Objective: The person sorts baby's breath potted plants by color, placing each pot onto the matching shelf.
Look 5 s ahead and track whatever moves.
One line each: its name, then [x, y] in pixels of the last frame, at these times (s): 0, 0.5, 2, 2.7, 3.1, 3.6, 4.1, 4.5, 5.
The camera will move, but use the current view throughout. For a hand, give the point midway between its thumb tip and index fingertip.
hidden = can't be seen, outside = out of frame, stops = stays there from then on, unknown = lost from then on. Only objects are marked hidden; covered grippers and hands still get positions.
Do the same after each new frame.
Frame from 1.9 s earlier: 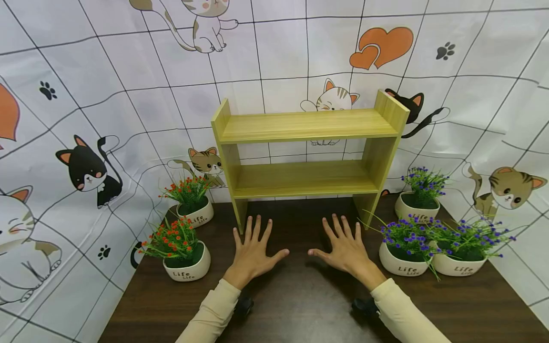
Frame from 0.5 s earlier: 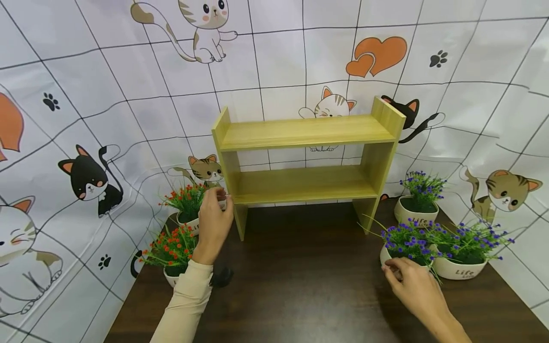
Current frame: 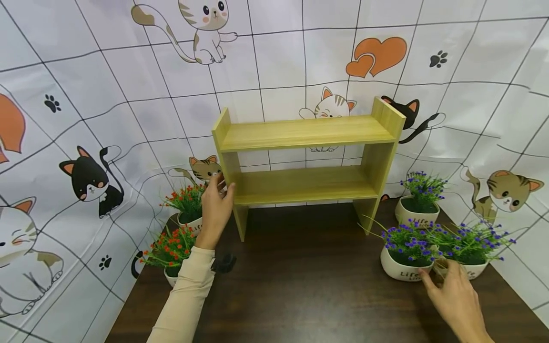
white pot of purple flowers: [408, 255] [406, 253] [379, 249] [344, 225] [321, 213] [290, 201] [270, 194] [261, 189] [257, 184]
right hand: [423, 263] [416, 255] [384, 246] [346, 227] [323, 216] [294, 202] [273, 196] [264, 189] [261, 183]

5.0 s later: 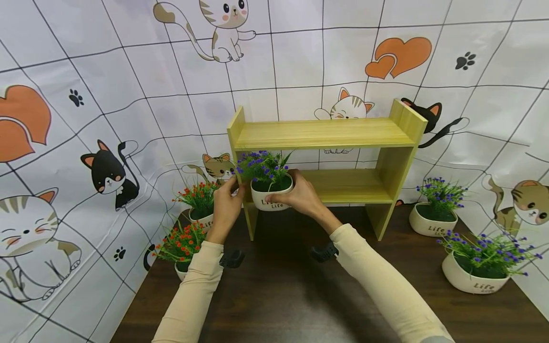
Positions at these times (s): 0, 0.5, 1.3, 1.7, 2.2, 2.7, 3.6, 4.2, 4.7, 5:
right hand: [274, 183] [272, 176] [270, 171] [276, 169] [303, 172] [326, 179] [393, 188] [463, 199] [532, 211] [534, 231]

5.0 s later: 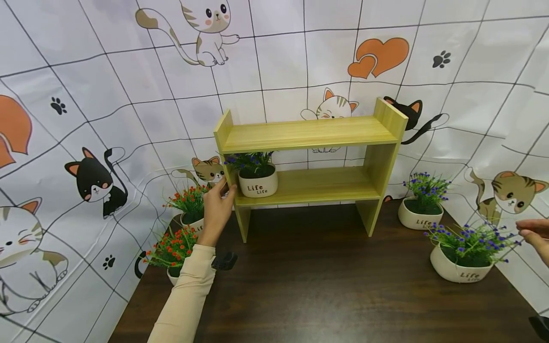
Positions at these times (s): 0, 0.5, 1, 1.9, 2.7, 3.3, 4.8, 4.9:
white pot of purple flowers: [464, 255] [464, 255] [464, 255] [461, 258] [433, 242] [415, 227] [341, 196] [336, 195]

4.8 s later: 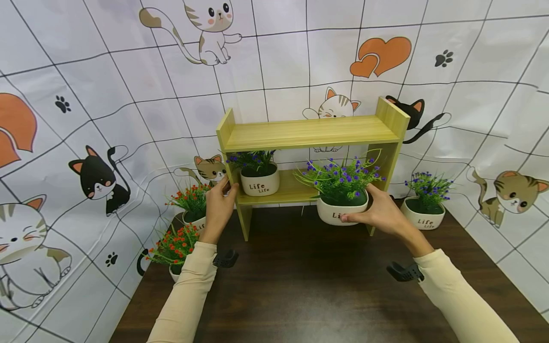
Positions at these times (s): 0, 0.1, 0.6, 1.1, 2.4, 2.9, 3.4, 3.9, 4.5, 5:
white pot of purple flowers: [342, 194] [338, 193] [317, 184] [307, 177] [303, 173] stops
right hand: [345, 201] [340, 201] [318, 190] [310, 180] [306, 170] [309, 168] [324, 165] [344, 172] [395, 183] [446, 188]

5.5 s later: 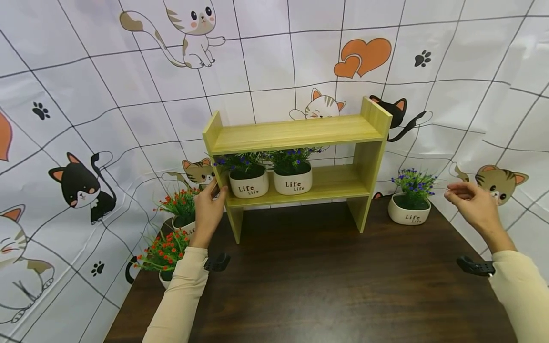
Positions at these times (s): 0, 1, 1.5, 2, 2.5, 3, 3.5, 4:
right hand: [442, 189] [421, 200] [413, 204] [411, 209] [411, 211] [409, 208] [409, 202] [411, 195]

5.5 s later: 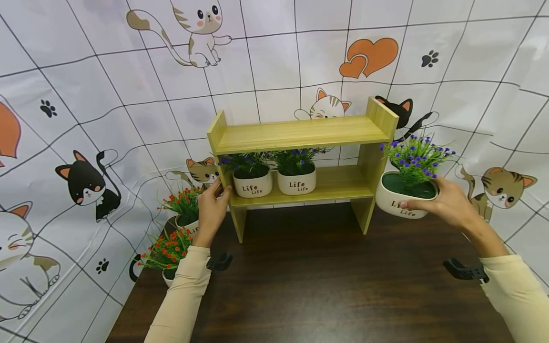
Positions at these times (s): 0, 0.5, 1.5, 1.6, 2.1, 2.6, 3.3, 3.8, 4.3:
white pot of purple flowers: [409, 184] [389, 180] [358, 174] [356, 173] [350, 168] [345, 169] [342, 169] stops
right hand: [406, 188] [386, 187] [355, 179] [354, 178] [346, 170] [343, 168] [340, 171] stops

